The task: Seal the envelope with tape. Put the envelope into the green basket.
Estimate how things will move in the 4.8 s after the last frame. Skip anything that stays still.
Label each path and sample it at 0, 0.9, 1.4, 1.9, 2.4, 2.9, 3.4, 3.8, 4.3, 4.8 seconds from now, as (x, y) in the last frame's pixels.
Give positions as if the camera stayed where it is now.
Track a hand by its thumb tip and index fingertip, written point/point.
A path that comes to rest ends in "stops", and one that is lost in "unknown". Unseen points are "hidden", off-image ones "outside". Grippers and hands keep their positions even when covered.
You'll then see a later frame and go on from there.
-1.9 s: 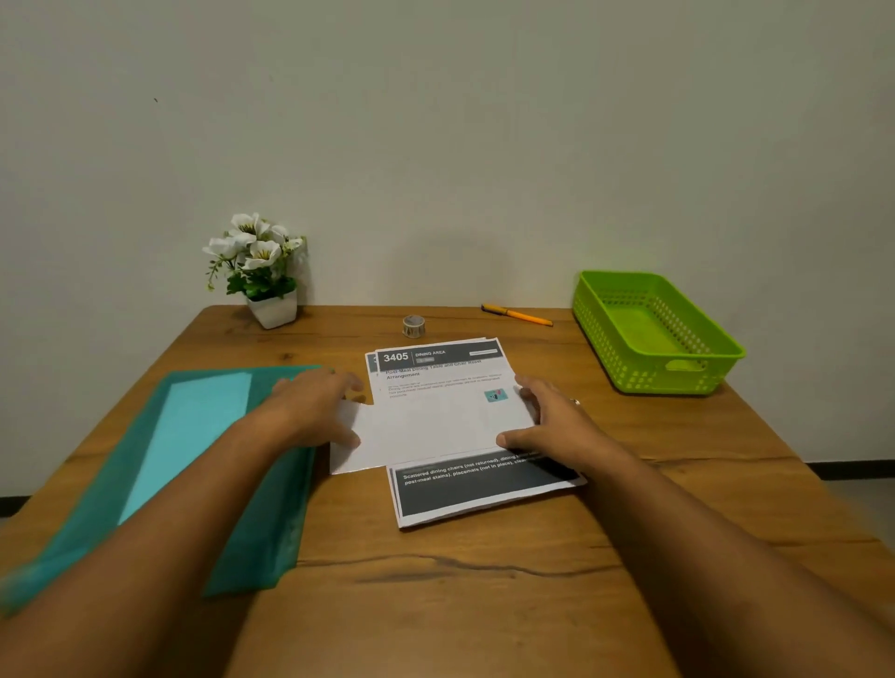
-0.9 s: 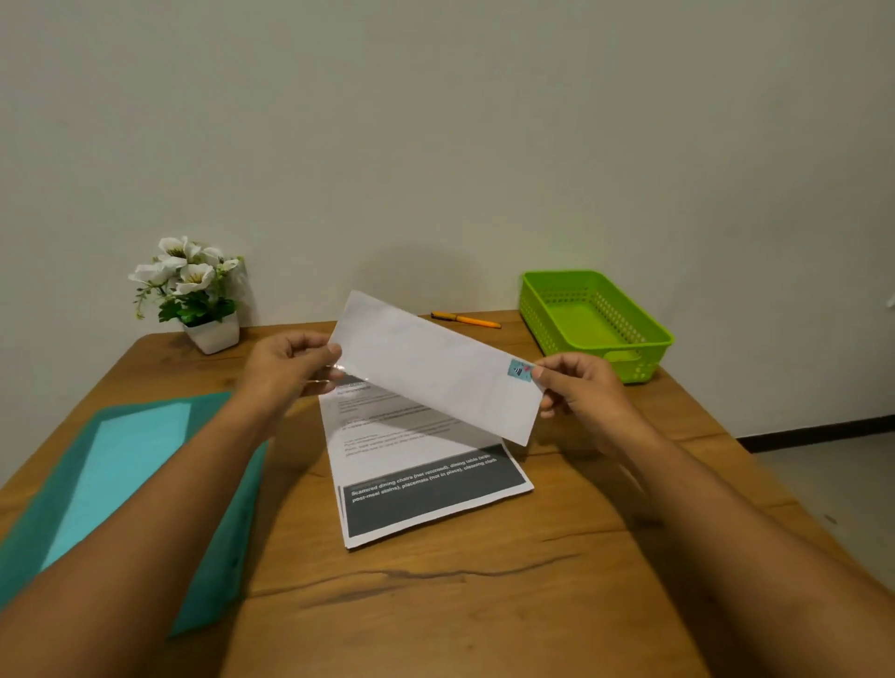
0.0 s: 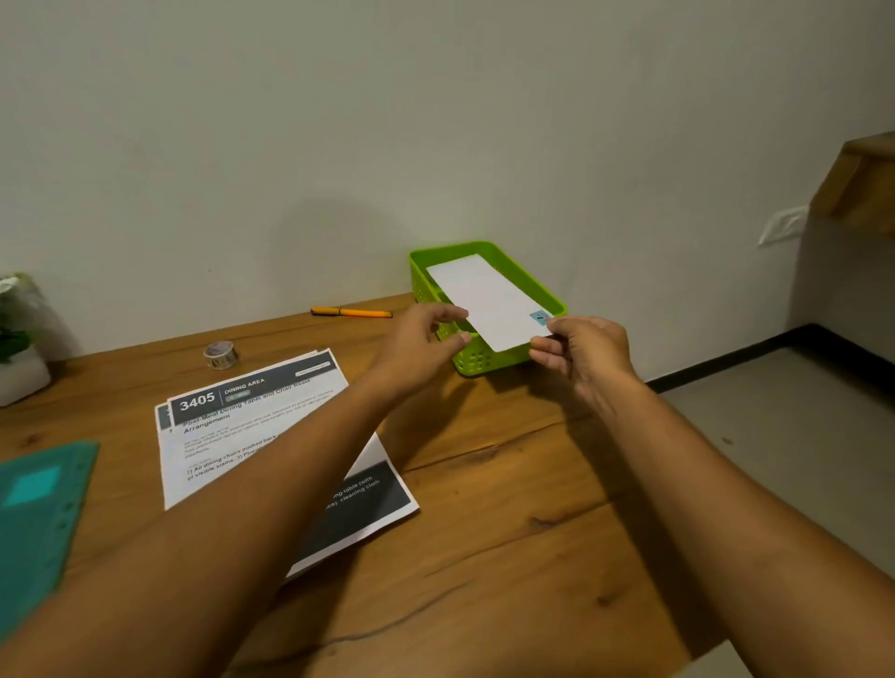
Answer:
white envelope with blue stamp: (492, 299) (476, 309) (488, 312) stops
printed sheet numbered 3405: (266, 433) (266, 433) (251, 487) (231, 502) (248, 498) (249, 499) (241, 501) (247, 515) (265, 506) (281, 489)
printed sheet numbered 3799: (164, 417) (164, 417) (290, 588) (270, 621) hidden hidden hidden (198, 404) stops
left hand: (466, 337)/(464, 316) (397, 354)/(401, 330) (257, 460)/(234, 417) (223, 446)/(220, 403) (239, 451)/(207, 394) (239, 454)/(186, 383) (207, 448)/(122, 360) (204, 433)/(189, 420) (225, 453)/(217, 422) (260, 443)/(247, 402)
right hand: (548, 325)/(549, 326) (494, 311)/(514, 324) (271, 434)/(282, 431) (241, 492)/(255, 422) (289, 430)/(323, 370) (293, 432)/(332, 356) (302, 429)/(344, 339) (302, 428)/(317, 376) (347, 401)/(329, 392) (300, 412)/(321, 386)

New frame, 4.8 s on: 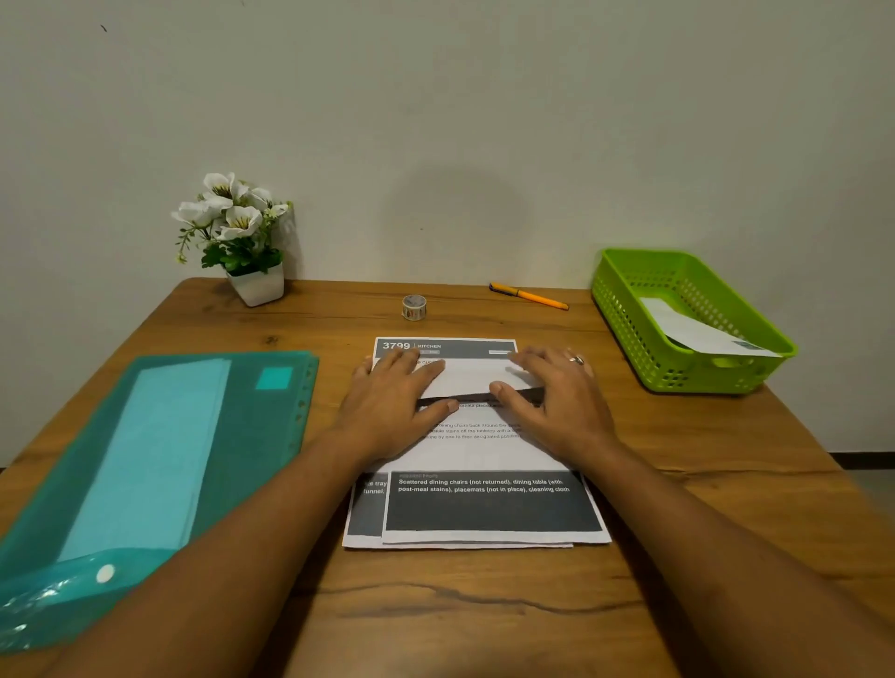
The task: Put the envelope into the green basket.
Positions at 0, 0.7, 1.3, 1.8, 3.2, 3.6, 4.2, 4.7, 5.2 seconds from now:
left hand: (455, 397)/(440, 356) (439, 385)/(441, 348) (469, 379)/(429, 343) (441, 380)/(422, 341) (453, 392)/(431, 357) (459, 403)/(441, 359) (443, 395)/(439, 367) (446, 418)/(451, 397) (453, 425)/(461, 391)
right hand: (499, 380)/(511, 360) (446, 389)/(449, 360) (506, 393)/(526, 355) (499, 396)/(526, 355) (489, 395)/(511, 355) (490, 397)/(511, 359) (500, 407)/(524, 345) (506, 428)/(493, 415) (472, 427)/(466, 400)

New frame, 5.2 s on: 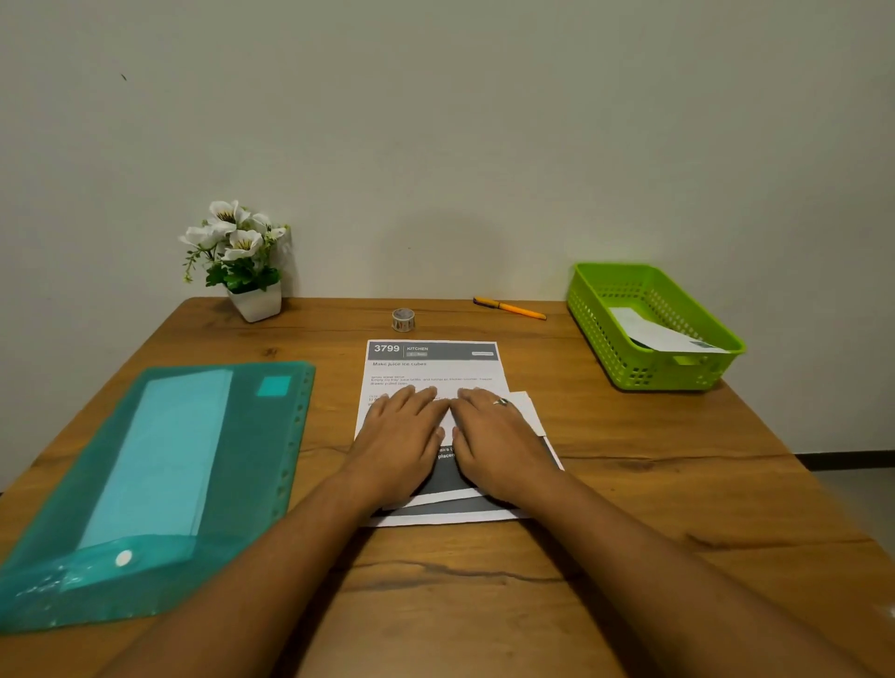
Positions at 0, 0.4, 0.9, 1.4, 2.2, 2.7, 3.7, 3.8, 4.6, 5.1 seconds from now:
printed sheet numbered 3405: (452, 445) (453, 441) (446, 442) (451, 444) (465, 439) (463, 436) (455, 427) (453, 427) (474, 425) (452, 426)
left hand: (440, 422)/(447, 392) (434, 425)/(409, 379) (416, 419)/(392, 379) (429, 426)/(394, 383) (433, 441)/(418, 392) (432, 437)/(429, 362) (437, 431)/(434, 393) (437, 432)/(434, 393) (472, 429)/(438, 385) (428, 432)/(409, 383)
right hand: (457, 424)/(451, 401) (471, 429)/(493, 383) (466, 425)/(480, 384) (471, 430)/(489, 384) (496, 432)/(502, 382) (495, 433)/(486, 359) (466, 435)/(459, 412) (452, 436)/(441, 400) (502, 426)/(511, 388) (478, 427)/(498, 387)

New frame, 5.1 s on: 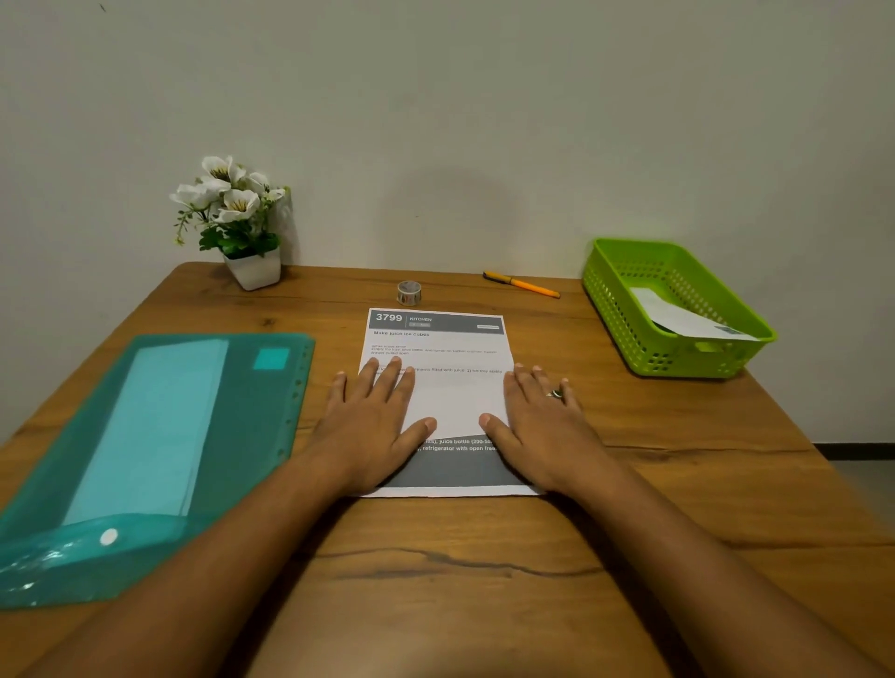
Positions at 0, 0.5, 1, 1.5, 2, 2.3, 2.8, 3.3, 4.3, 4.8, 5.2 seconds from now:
printed sheet numbered 3405: (457, 408) (449, 411) (456, 410) (464, 407) (459, 410) (459, 413) (458, 414) (455, 411) (421, 333) (427, 324) (448, 340)
left hand: (432, 414)/(413, 361) (425, 409)/(413, 362) (424, 410)/(412, 363) (434, 417)/(413, 383) (421, 413)/(404, 385) (419, 415)/(398, 398) (418, 417)/(403, 399) (416, 392)/(407, 370) (377, 227)/(383, 230) (305, 259)/(328, 258) (463, 283)/(457, 250)
right hand: (486, 410)/(507, 369) (467, 394)/(487, 340) (491, 410)/(506, 364) (497, 415)/(518, 365) (493, 417)/(514, 369) (493, 420)/(512, 373) (492, 420)/(512, 374) (490, 420)/(514, 369) (467, 305)/(460, 327) (537, 295)/(536, 307) (483, 252)/(466, 247)

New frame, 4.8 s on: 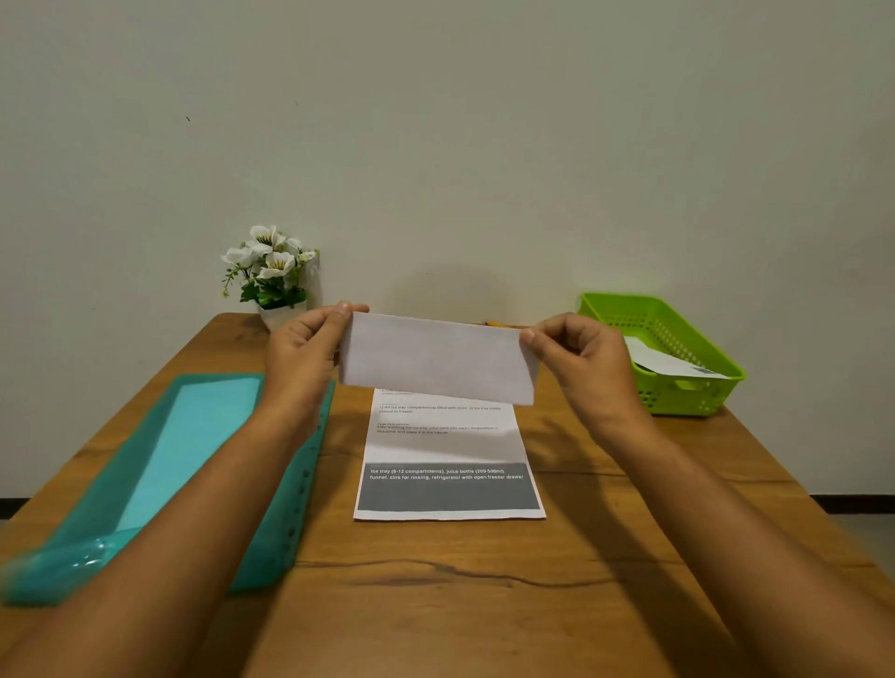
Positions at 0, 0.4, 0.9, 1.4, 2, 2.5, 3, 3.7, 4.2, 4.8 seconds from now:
printed sheet numbered 3405: (438, 358) (453, 368) (469, 354) (449, 380) (454, 395) (493, 409) (499, 407) (493, 406) (490, 404) (446, 428)
left hand: (341, 305)/(357, 304) (467, 322)/(462, 297) (440, 319)/(427, 296) (429, 299)/(434, 304) (383, 347)/(388, 343) (446, 423)/(444, 394) (442, 420)/(437, 388) (444, 422)/(439, 390) (446, 421)/(428, 384) (380, 416)/(375, 377)
right hand: (528, 334)/(527, 344) (482, 298)/(469, 294) (491, 302)/(478, 312) (465, 333)/(456, 351) (535, 382)/(527, 386) (558, 387)/(550, 385) (453, 420)/(452, 391) (512, 415)/(527, 388) (502, 418)/(527, 386) (506, 417)/(521, 392)

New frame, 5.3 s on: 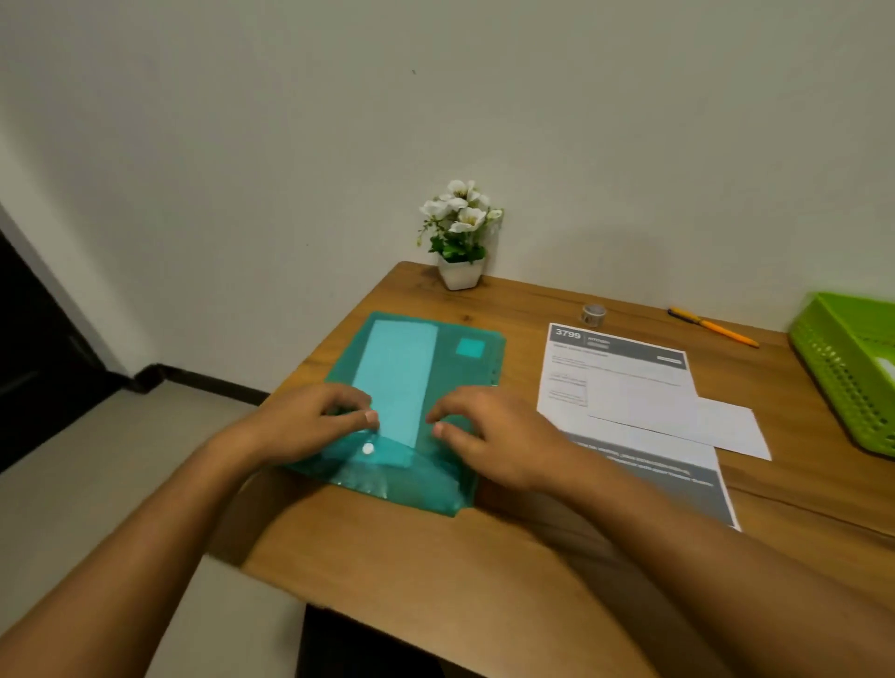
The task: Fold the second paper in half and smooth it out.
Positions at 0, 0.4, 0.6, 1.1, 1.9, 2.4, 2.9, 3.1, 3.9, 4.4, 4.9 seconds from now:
teal plastic snap folder: (403, 408) (397, 416) (398, 426) (396, 425) (391, 426) (395, 420) (418, 463) (402, 406) stops
plain white envelope: (396, 377) (396, 377) (396, 377) (389, 384) (389, 412) (362, 420) (381, 331) (448, 255) (600, 341) (575, 364) (564, 353)
left hand: (382, 415)/(377, 421) (357, 475)/(375, 446) (355, 465)/(377, 435) (353, 424)/(361, 428) (362, 453)/(363, 439) (363, 451)/(360, 415) (370, 447)/(372, 406) (378, 375)/(389, 362) (592, 357)/(593, 332) (569, 381)/(568, 362) (648, 412)/(636, 386)
right hand: (436, 425)/(430, 420) (392, 466)/(406, 448) (386, 488)/(398, 443) (382, 455)/(389, 444) (360, 447)/(369, 445) (369, 434)/(367, 425) (400, 280)/(380, 259) (485, 212)/(469, 179) (679, 383)/(678, 364) (655, 396)/(665, 386) (662, 392)/(665, 382)

